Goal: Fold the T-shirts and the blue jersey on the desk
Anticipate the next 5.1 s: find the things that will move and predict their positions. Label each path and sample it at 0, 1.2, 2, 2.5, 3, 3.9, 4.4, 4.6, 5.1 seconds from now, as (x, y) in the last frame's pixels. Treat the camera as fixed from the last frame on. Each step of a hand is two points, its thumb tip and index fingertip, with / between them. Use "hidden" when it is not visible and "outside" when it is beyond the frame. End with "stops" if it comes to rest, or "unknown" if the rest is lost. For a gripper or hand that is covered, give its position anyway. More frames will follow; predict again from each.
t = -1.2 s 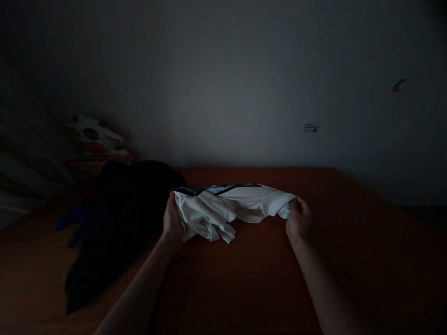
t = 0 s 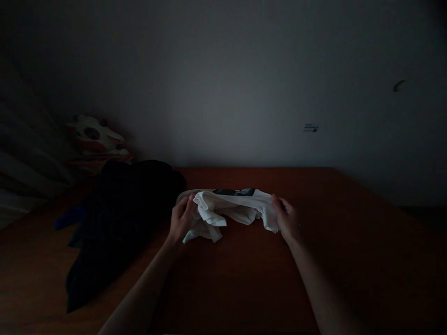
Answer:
white T-shirt with dark print: (230, 207) (226, 204) (232, 208) (232, 214) (247, 235) (255, 221) (236, 215) (238, 218) (226, 230)
left hand: (193, 197)/(198, 201) (172, 191)/(176, 194) (201, 210)/(200, 202) (233, 240)/(238, 223) (219, 235)/(224, 219) (230, 230)/(234, 228) (176, 193)/(178, 199) (214, 215)/(213, 215) (214, 224)/(216, 228)
right hand: (273, 196)/(269, 200) (285, 195)/(285, 195) (272, 197)/(269, 197) (232, 232)/(232, 218) unknown

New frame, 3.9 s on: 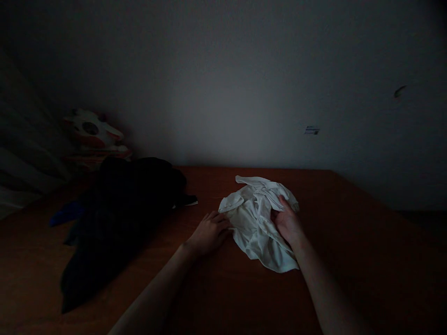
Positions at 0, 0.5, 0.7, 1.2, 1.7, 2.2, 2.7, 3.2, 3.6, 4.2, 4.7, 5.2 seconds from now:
white T-shirt with dark print: (257, 221) (238, 215) (240, 218) (227, 230) (230, 237) (231, 237) (229, 224) (229, 210) (239, 209) stops
left hand: (231, 230)/(235, 229) (178, 191)/(180, 198) (215, 215)/(214, 215) (215, 223)/(217, 227) (187, 191)/(198, 193) (219, 219)/(223, 221) (215, 217)/(216, 210) (212, 222)/(213, 212) (219, 231)/(219, 220) (200, 199)/(200, 202) (181, 189)/(186, 197) (213, 218)/(210, 212)

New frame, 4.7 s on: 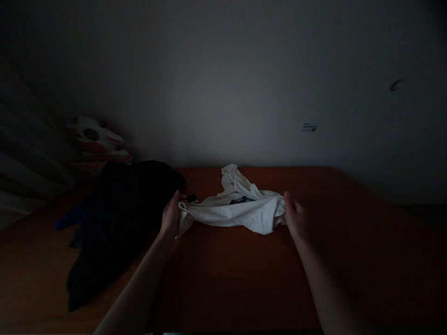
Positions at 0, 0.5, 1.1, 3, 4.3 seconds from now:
white T-shirt with dark print: (236, 207) (237, 206) (250, 228) (244, 234) (240, 242)
left hand: (180, 190)/(185, 198) (212, 218)/(209, 212) (212, 253)/(213, 240) (160, 262)/(160, 259) (179, 209)/(180, 204)
right hand: (284, 194)/(282, 206) (254, 214)/(257, 215) (280, 241)/(281, 249) (330, 275)/(334, 274) (278, 204)/(280, 205)

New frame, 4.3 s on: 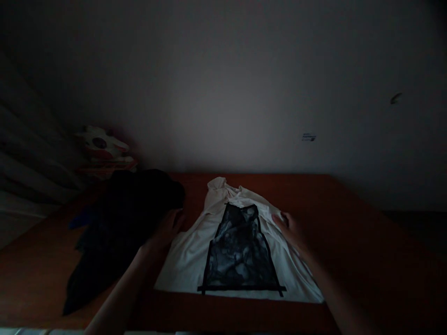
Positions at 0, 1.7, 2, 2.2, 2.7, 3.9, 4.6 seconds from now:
white T-shirt with dark print: (237, 249) (234, 250) (233, 250) (233, 249) (234, 259) (234, 252) (231, 236)
pile of black clothes: (122, 228) (108, 223) stops
left hand: (181, 218)/(182, 212) (182, 205)/(182, 204) (200, 199)/(198, 197) (196, 198)/(195, 199) (192, 231)/(193, 220) unknown
right hand: (273, 216)/(276, 216) (269, 204)/(270, 202) unknown

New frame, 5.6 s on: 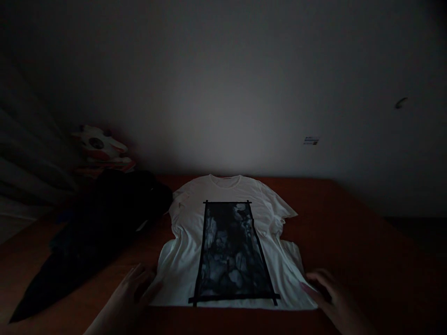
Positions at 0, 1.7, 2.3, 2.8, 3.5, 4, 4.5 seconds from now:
white T-shirt with dark print: (232, 244) (232, 236) (232, 238) (231, 238) (233, 251) (230, 266) (227, 257)
left hand: (159, 283)/(156, 286) (165, 251)/(158, 250) (164, 288)/(177, 275) (157, 278)/(165, 271) (158, 294)/(169, 273) outside unknown
right hand: (306, 285)/(306, 282) (301, 265)/(301, 266) (309, 291)/(302, 271) (311, 286)/(306, 283) outside/(310, 327) unknown

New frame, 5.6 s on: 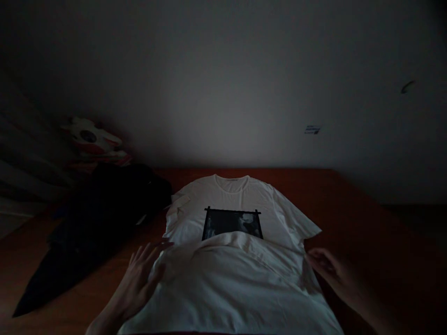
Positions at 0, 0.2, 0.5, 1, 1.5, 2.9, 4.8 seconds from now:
white T-shirt with dark print: (234, 256) (232, 251) (230, 247) (227, 237) (229, 234) (228, 235) (225, 237)
left hand: (164, 264)/(172, 244) (212, 255)/(218, 240) (252, 235)/(254, 223) (266, 223)/(268, 213) (265, 222)/(268, 212) (262, 211)/(263, 204) (246, 210)/(249, 204)
right hand: (309, 257)/(307, 257) (299, 224)/(310, 222) (302, 215)/(308, 215) (310, 213)/(310, 217) (306, 221)/(310, 236) (289, 241)/(289, 229) (279, 242)/(275, 242)

